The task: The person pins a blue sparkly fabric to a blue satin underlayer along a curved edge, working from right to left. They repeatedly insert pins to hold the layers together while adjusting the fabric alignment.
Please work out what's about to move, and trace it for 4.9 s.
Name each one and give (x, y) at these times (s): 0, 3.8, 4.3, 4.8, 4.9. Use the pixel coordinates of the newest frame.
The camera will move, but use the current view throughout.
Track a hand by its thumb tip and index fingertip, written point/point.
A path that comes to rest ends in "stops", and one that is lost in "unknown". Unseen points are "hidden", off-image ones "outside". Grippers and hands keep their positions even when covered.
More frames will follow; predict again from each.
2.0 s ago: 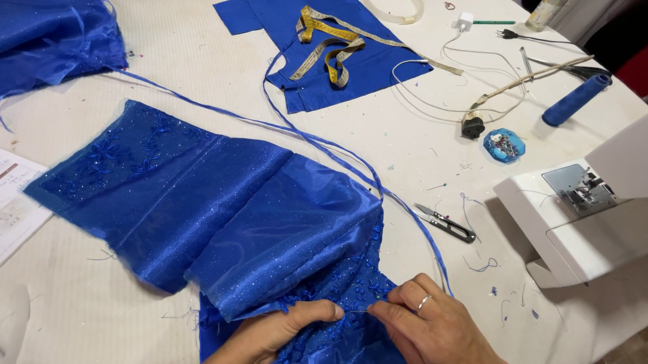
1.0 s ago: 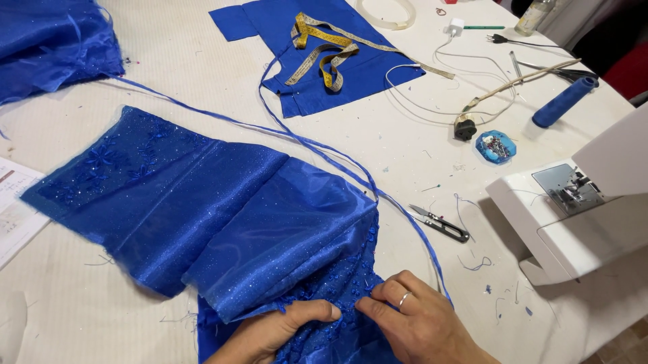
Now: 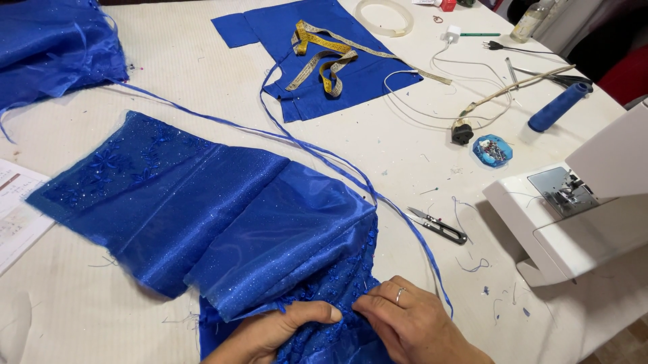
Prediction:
left hand: (340, 313)/(347, 285) (361, 299)/(338, 269) stops

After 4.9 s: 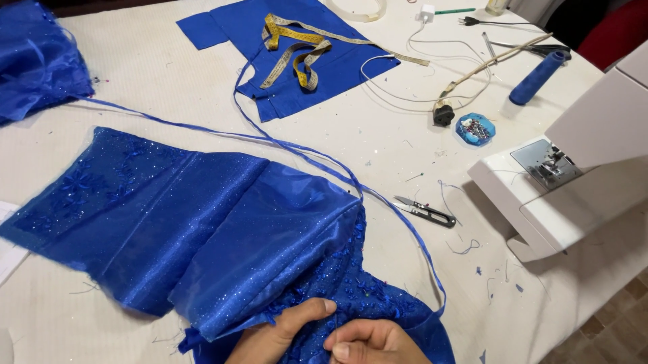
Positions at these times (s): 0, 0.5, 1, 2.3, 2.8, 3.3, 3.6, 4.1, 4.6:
thin silver sewing needle: (336, 327) (335, 326) (334, 325) (335, 319) (334, 313) (337, 291) (338, 288) (339, 282) (342, 266)
left hand: (335, 301)/(319, 276) (336, 295)/(323, 272) (334, 297)/(327, 285) (334, 298)/(338, 287) (330, 298)/(331, 275) (327, 300)/(329, 277) (329, 298)/(328, 274) (328, 302)/(330, 277) (328, 304)/(332, 284)
right hand: (335, 349)/(325, 345) (330, 348)/(323, 339) (328, 346)/(324, 338) (327, 348)/(329, 328) (342, 295)/(344, 291) (332, 298)/(337, 301) (333, 296)/(337, 299) (339, 272)/(343, 277) (340, 263)/(343, 267)

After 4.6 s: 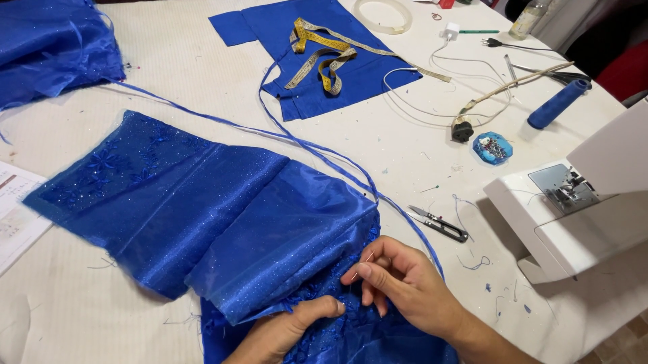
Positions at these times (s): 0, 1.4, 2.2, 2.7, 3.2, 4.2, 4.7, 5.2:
thin silver sewing needle: (360, 269) (364, 263) (360, 299) (358, 321) (352, 324) (353, 316) (353, 319) hidden
left hand: (345, 305)/(348, 287) (357, 308)/(357, 289) (344, 310)/(344, 297) (346, 303)/(345, 286) (346, 303)/(345, 293) (347, 304)/(345, 288) (349, 298)/(345, 284) (347, 292)/(340, 279)
right hand: (359, 266)/(360, 270) (368, 263)/(364, 258) (361, 356)/(363, 348) (365, 330)/(363, 325) (356, 335)/(355, 327) (354, 329)/(353, 325) (351, 332)/(354, 332) (349, 330)/(354, 332)

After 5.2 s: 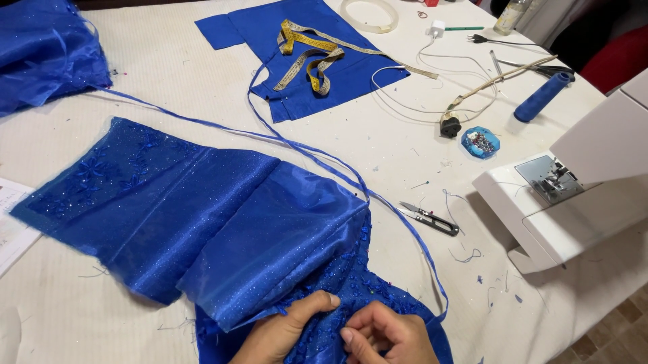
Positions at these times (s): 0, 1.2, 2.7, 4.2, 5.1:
left hand: (337, 295)/(331, 282) (344, 291)/(342, 284) (343, 294)/(341, 272) (339, 299)/(336, 268) (343, 314)/(344, 290)
right hand: (342, 333)/(347, 335) (337, 340)/(341, 341) (355, 312)/(357, 312) (341, 283)/(346, 286) (347, 269)/(347, 262)

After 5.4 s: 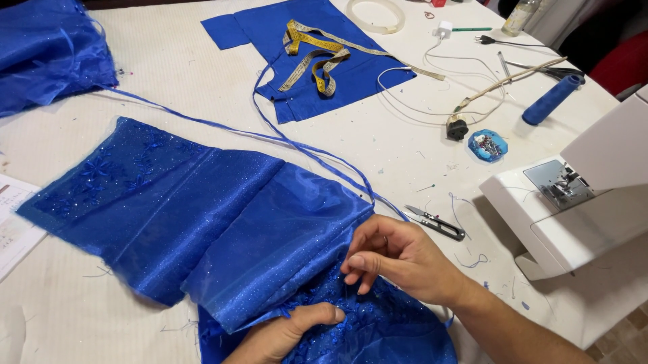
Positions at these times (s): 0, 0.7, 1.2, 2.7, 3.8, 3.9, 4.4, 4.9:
blue sparkly satin and lace garment: (282, 248) (284, 247) (283, 245) (269, 244) (266, 240) stops
left hand: (345, 311)/(346, 286) (352, 304)/(345, 275) (352, 303)/(346, 276) (280, 276)/(276, 259) (297, 291)/(287, 295) (296, 279)/(288, 286) (315, 288)/(317, 291) (314, 297)/(320, 298)
right hand: (353, 260)/(351, 254) (349, 261)/(345, 256) (351, 260)/(350, 254) (349, 325)/(345, 325) (326, 342)/(323, 343) (326, 343)/(323, 343) (319, 343)/(317, 341) (332, 335)/(326, 333)

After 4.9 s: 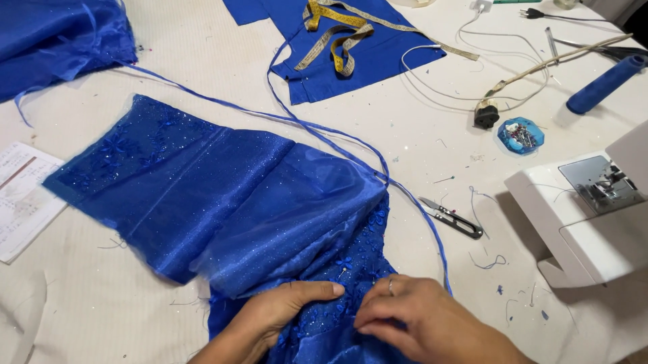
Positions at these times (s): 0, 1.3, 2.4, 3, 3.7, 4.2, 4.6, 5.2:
thin silver sewing needle: hidden (375, 292) (365, 301) (364, 301) (363, 305) (360, 303) (361, 305) hidden
right hand: (359, 329)/(353, 327) (377, 310)/(370, 309) (376, 312)/(370, 315) (374, 311)/(370, 315) (364, 311)/(369, 315) (363, 309)/(368, 312) (363, 311)/(369, 313) (361, 299)/(369, 295)

